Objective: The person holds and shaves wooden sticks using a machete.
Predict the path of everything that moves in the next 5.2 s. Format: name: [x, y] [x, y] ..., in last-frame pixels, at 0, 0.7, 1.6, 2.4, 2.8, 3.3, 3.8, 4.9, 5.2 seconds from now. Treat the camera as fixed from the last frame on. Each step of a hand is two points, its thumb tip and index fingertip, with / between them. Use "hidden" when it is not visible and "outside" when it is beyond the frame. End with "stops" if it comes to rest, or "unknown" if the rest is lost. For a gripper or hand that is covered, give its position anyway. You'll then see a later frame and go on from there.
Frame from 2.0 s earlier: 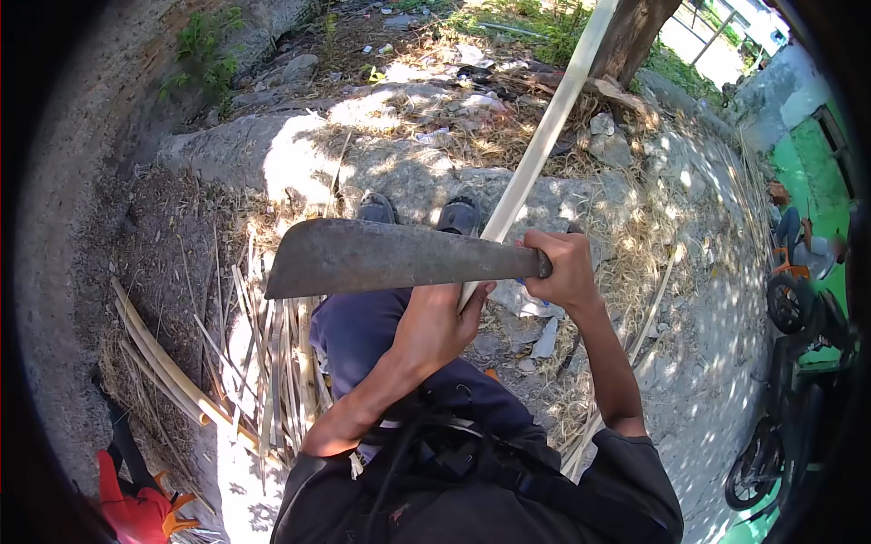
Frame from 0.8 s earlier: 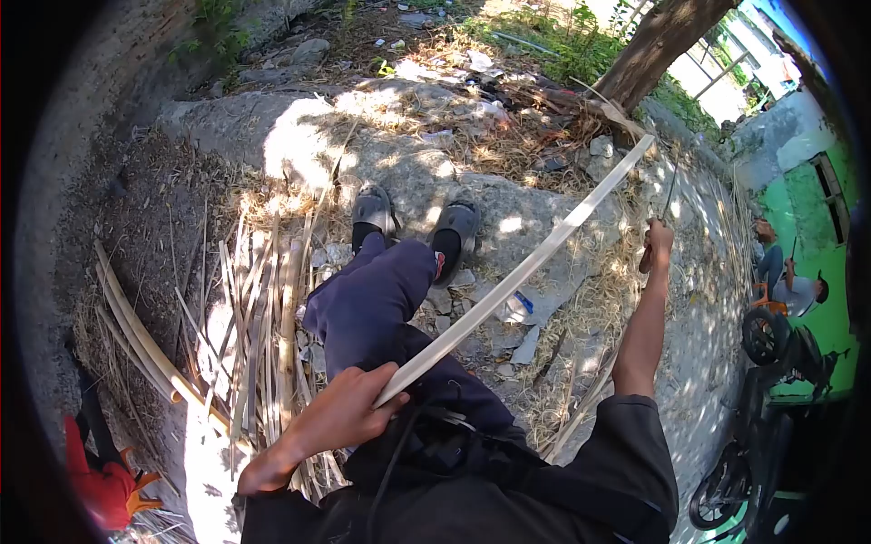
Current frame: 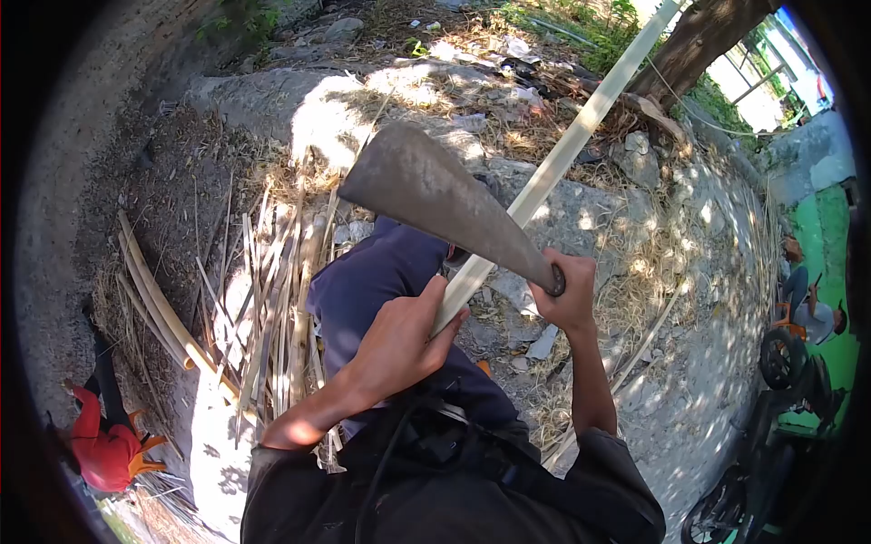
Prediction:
broad steel machete: [456, 211] [394, 211] [601, 186] [533, 243] [523, 173] [373, 240] [368, 242] [517, 275] [510, 245]
long pale bamboo strip: [551, 166] [519, 151] [431, 205] [501, 113] [476, 127] [468, 119] [444, 116] [419, 105] [468, 152]
left hand: [464, 317]/[445, 298] [452, 304]/[453, 276] [374, 356]/[361, 347] [459, 255]/[441, 250] [441, 256]/[440, 266] [432, 260]/[437, 251] [412, 266]/[420, 262] [379, 287]/[371, 289] [432, 304]/[408, 314]
right hand: [531, 279]/[540, 270] [500, 253]/[503, 240] [585, 214]/[588, 222] [514, 281]/[516, 294] [509, 247]/[522, 255] [480, 260]/[479, 240] [473, 242]/[470, 225] [513, 300]/[521, 310] [507, 295]/[516, 305]

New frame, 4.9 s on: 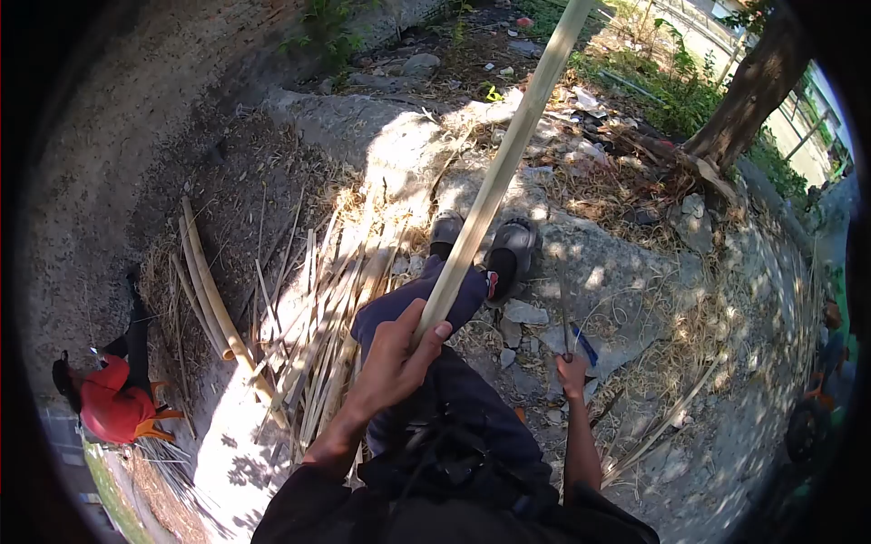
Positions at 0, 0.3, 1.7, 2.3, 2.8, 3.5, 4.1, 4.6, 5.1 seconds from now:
broad steel machete: [566, 330] [564, 301] [434, 323] [458, 321] [457, 333] [589, 214] [591, 190] [619, 175] [677, 197]
long pale bamboo strip: [502, 170] [540, 219] [578, 213] [582, 212] [583, 222] [572, 249] [551, 248] [536, 265] [523, 320]
left hand: [447, 326]/[439, 327] [491, 349]/[468, 354] [499, 350]/[504, 339] [502, 348]/[503, 335] [498, 358]/[498, 343] [465, 383]/[447, 380] [431, 380]/[413, 378] [404, 395]/[389, 388] [348, 430]/[343, 422]
right hand: [559, 354]/[564, 364] [555, 348]/[561, 359] [539, 350]/[546, 331] [556, 335]/[562, 319] [561, 340]/[570, 325] [626, 277]/[634, 268] [625, 247]/[632, 237] [636, 234]/[641, 235] [663, 237]/[662, 247]

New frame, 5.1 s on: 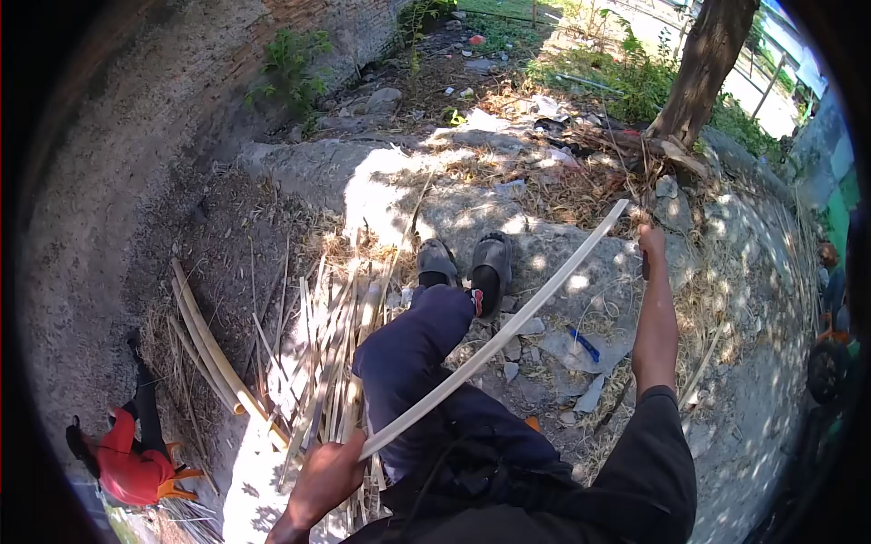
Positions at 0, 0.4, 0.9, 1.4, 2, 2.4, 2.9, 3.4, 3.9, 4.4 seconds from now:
broad steel machete: [645, 184] [605, 293] [562, 320] [575, 285] [461, 286] [436, 332] [444, 337] [466, 311] [632, 183] [461, 338]
long pale bamboo strip: [510, 330] [460, 255] [493, 203] [533, 216] [537, 217] [558, 229] [558, 230] [555, 216] [559, 249] [607, 236]
left hand: [364, 458]/[358, 450] [382, 403]/[363, 404] [450, 322]/[444, 323] [489, 320]/[482, 321] [491, 327]/[488, 338] [477, 351]/[486, 338] [490, 348]/[496, 335] [495, 336]/[491, 321] [468, 387]/[451, 387] [508, 368]/[495, 354]
right hand: [639, 225]/[639, 235] [598, 308]/[601, 314] [556, 348]/[564, 363] [575, 311]/[565, 329] [534, 342]/[551, 324] [519, 363]/[542, 329] [524, 357]/[549, 322] [537, 336]/[565, 304] [634, 243]/[636, 252] [539, 363]/[560, 335]

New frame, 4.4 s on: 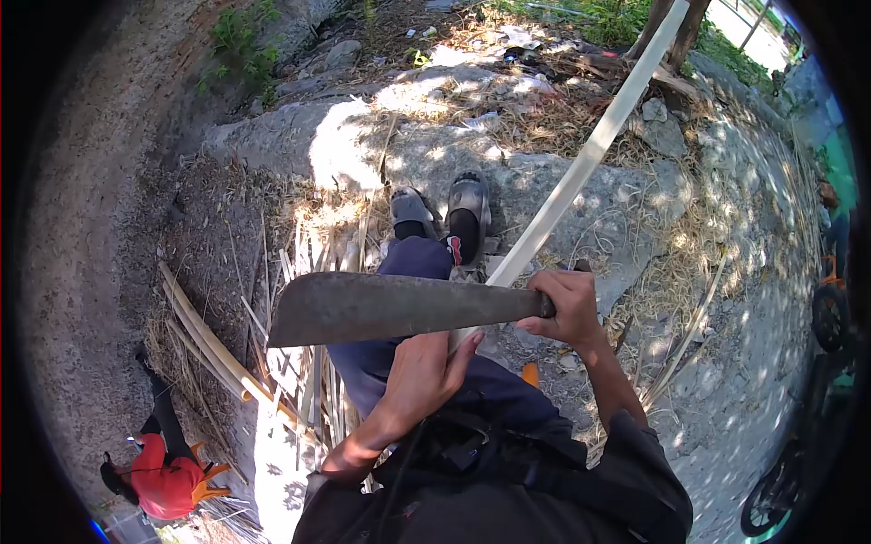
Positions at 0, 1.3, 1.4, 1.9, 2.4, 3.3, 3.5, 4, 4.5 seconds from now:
broad steel machete: [415, 306] [603, 92] [629, 98] [561, 171] [575, 159] [538, 166] [497, 168] [480, 187] [440, 211]
long pale bamboo strip: [582, 166] [514, 217] [513, 227] [536, 197] [542, 194] [511, 188] [531, 159] [524, 160] [523, 166]
left hand: [474, 336]/[458, 320] [412, 397]/[395, 393] [399, 401]/[379, 398] [437, 350]/[418, 347] [451, 355]/[433, 343] [438, 340]/[435, 353] [441, 343]/[436, 347] [432, 338]/[432, 341] [432, 340]/[427, 337]
right hand: [509, 330]/[535, 290] [617, 157]/[620, 164] [636, 156]/[628, 171] [515, 284]/[514, 269] [506, 281]/[509, 278] [576, 283]/[524, 298] [563, 288]/[518, 300] [550, 269]/[518, 223] [529, 295]/[495, 287]

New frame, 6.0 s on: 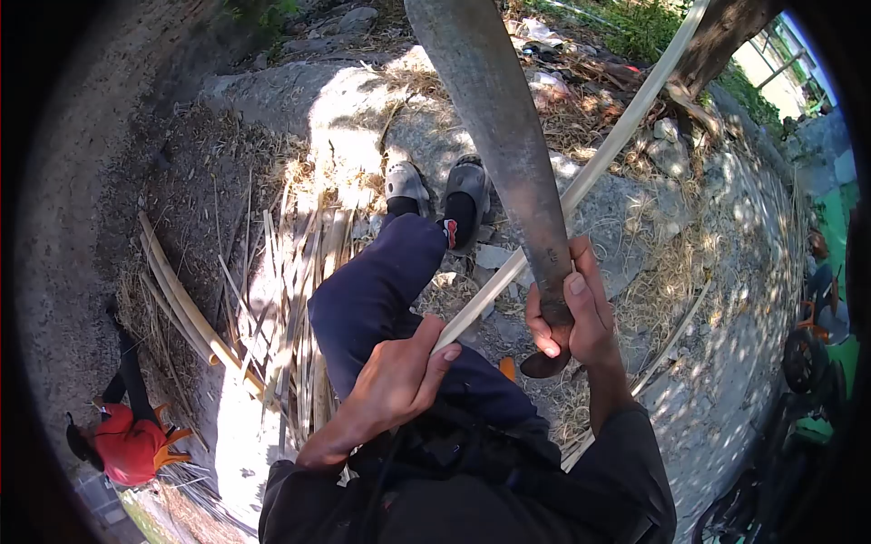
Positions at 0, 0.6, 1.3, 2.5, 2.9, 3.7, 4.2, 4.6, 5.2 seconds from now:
broad steel machete: [517, 170] [527, 166] [529, 171] [469, 187] [501, 183] [459, 192] [469, 189] [465, 190] [454, 186]
right hand: [574, 268]/[549, 262] [574, 260]/[550, 256] [562, 269]/[537, 259] [528, 297]/[509, 294] [553, 281]/[528, 282] [531, 300]/[510, 298] [535, 295]/[512, 293] [537, 295]/[513, 293] [530, 296]/[506, 294]

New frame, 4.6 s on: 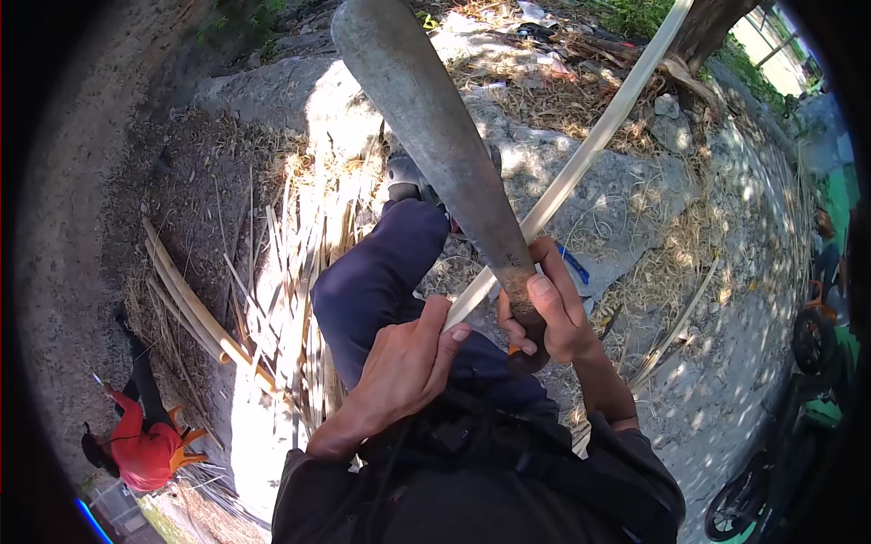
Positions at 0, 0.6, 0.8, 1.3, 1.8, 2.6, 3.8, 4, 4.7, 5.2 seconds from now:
broad steel machete: [456, 166] [445, 163] [461, 162] [467, 155] [360, 281] [390, 264] [398, 245] [411, 234] [389, 255] [442, 157]
long pale bamboo strip: [577, 166] [572, 163] [575, 162] [558, 168] [561, 168] [542, 171] [532, 157] [536, 153] [543, 161] [520, 152]
left hand: [463, 327]/[445, 318] [464, 320]/[445, 313] [461, 323]/[442, 315] [465, 319]/[442, 312] [475, 325]/[470, 307] [465, 305]/[459, 305] [461, 291]/[450, 286] [459, 294]/[444, 288] [475, 305]/[460, 285] [459, 303]/[440, 308]
right hand: [535, 270]/[512, 270] [528, 271]/[504, 271] [536, 264]/[508, 266] [529, 280]/[522, 264] [482, 336]/[513, 298] [481, 326]/[507, 279] [493, 288]/[514, 252] [501, 288]/[525, 252] [488, 296]/[510, 266] [513, 235]/[544, 207]

